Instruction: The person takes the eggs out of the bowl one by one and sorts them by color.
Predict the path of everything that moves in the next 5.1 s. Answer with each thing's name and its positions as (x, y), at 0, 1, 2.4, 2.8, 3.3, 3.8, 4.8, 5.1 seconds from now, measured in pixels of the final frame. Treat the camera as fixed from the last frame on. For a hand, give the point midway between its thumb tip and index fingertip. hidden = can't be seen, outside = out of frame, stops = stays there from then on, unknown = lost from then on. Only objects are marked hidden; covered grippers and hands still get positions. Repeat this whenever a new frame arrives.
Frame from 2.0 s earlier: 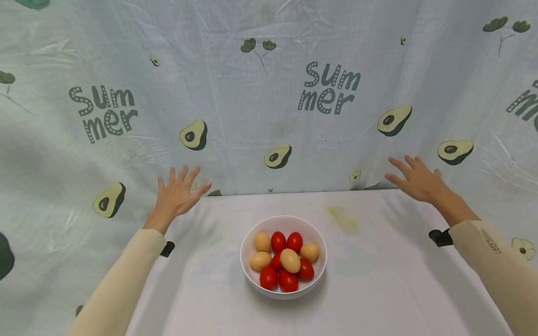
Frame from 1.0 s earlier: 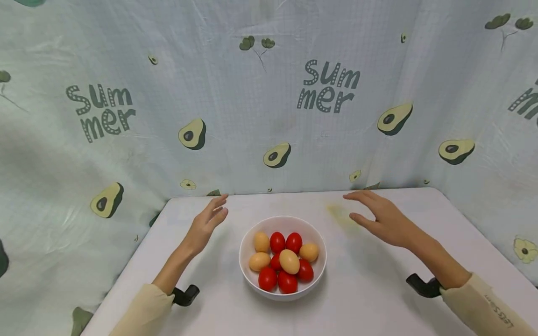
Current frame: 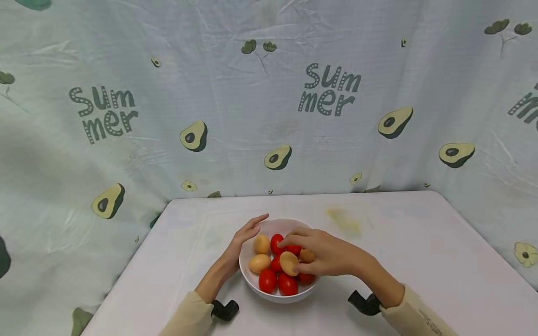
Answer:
tan egg: (289, 263) (288, 263) (291, 258) (296, 250) (303, 243) (317, 228) (335, 223) (337, 223)
right hand: (282, 260) (280, 271) (282, 263) (287, 256) (294, 248) (308, 232) (328, 224) (330, 224)

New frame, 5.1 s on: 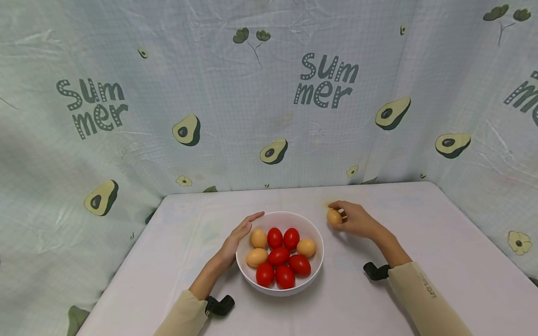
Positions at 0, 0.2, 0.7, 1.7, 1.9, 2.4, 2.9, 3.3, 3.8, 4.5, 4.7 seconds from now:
right hand: (328, 218) (327, 220) (326, 223) (325, 217) (318, 214) (298, 219) (272, 220) (260, 222) (254, 234) stops

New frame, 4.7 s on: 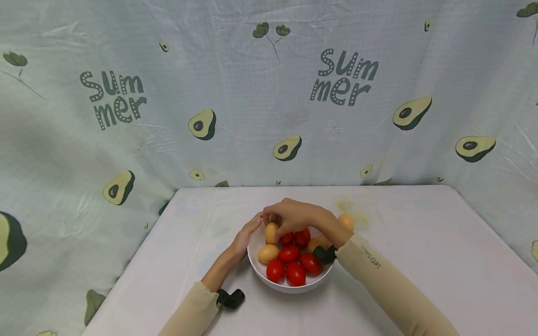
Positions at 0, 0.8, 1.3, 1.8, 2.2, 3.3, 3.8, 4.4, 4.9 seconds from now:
tan egg: (272, 233) (303, 215) (337, 211) (352, 209) (356, 206) (364, 204) (366, 208) (368, 215) (369, 220)
right hand: (267, 233) (299, 216) (331, 212) (345, 209) (347, 206) (354, 206) (358, 206) (362, 216) (362, 221)

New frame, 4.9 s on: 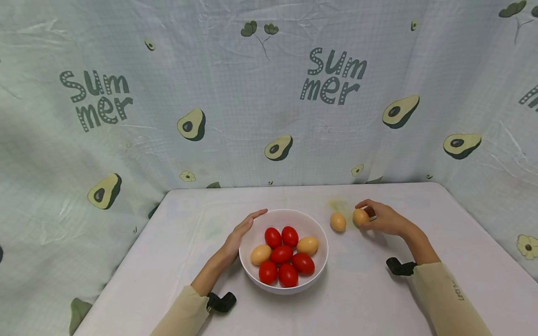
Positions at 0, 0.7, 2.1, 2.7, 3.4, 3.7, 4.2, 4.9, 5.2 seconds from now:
right hand: (354, 219) (352, 220) (348, 201) (332, 200) (310, 213) (300, 223) (277, 229) (256, 239) (255, 247)

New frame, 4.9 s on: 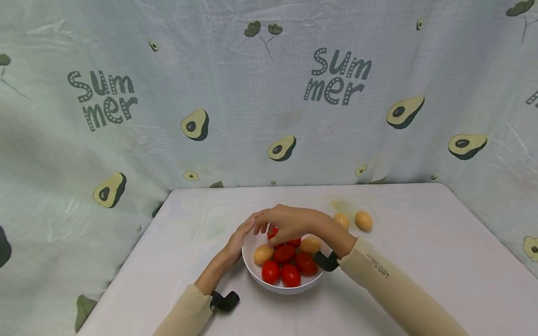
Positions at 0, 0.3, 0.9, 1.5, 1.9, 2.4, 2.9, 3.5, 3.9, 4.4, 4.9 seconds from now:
tan egg: (263, 254) (263, 254) (262, 255) (262, 252) (268, 242) (286, 233) (305, 225) (323, 215) (342, 210) (360, 207) (372, 210)
right hand: (258, 239) (258, 247) (257, 257) (257, 254) (263, 244) (280, 234) (296, 226) (312, 218) (333, 213) (351, 209) (363, 211)

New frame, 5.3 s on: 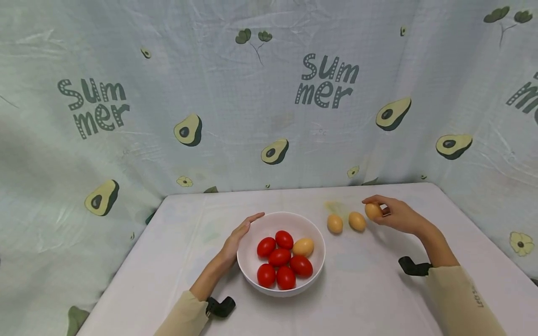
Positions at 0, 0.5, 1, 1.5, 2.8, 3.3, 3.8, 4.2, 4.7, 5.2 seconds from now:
right hand: (364, 211) (369, 215) (369, 217) (368, 218) (368, 217) (369, 216) (365, 208) (349, 205) (325, 215) (303, 227)

